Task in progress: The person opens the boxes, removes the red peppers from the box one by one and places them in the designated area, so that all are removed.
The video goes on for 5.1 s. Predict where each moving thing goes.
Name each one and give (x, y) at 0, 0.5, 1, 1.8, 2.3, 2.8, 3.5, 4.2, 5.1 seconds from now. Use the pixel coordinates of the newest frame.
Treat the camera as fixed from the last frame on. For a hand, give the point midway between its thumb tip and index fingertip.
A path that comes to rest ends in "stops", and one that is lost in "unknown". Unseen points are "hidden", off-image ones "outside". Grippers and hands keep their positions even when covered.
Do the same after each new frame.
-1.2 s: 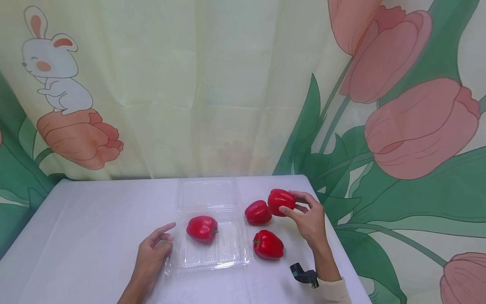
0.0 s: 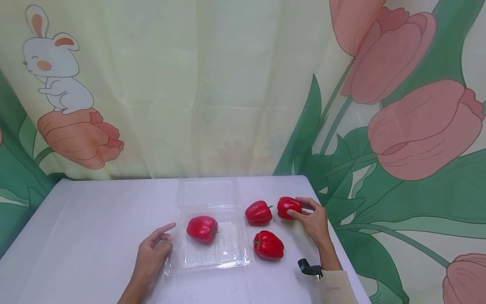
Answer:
right hand: (296, 205) (295, 205) (295, 205) (299, 206) (299, 205) (287, 200) (262, 204) (228, 217) (206, 225)

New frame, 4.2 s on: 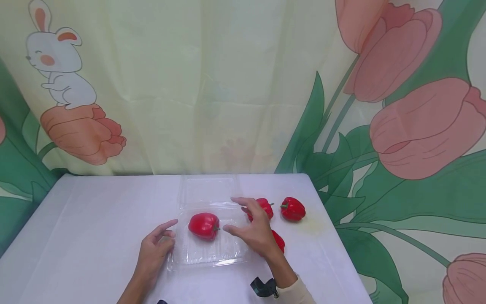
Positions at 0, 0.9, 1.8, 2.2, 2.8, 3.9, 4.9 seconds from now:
red bell pepper: (204, 225) (204, 225) (204, 226) (204, 225) (216, 219) (253, 212) (280, 217)
right hand: (230, 214) (208, 222) (206, 226) (208, 226) (220, 219) (260, 213) (287, 218)

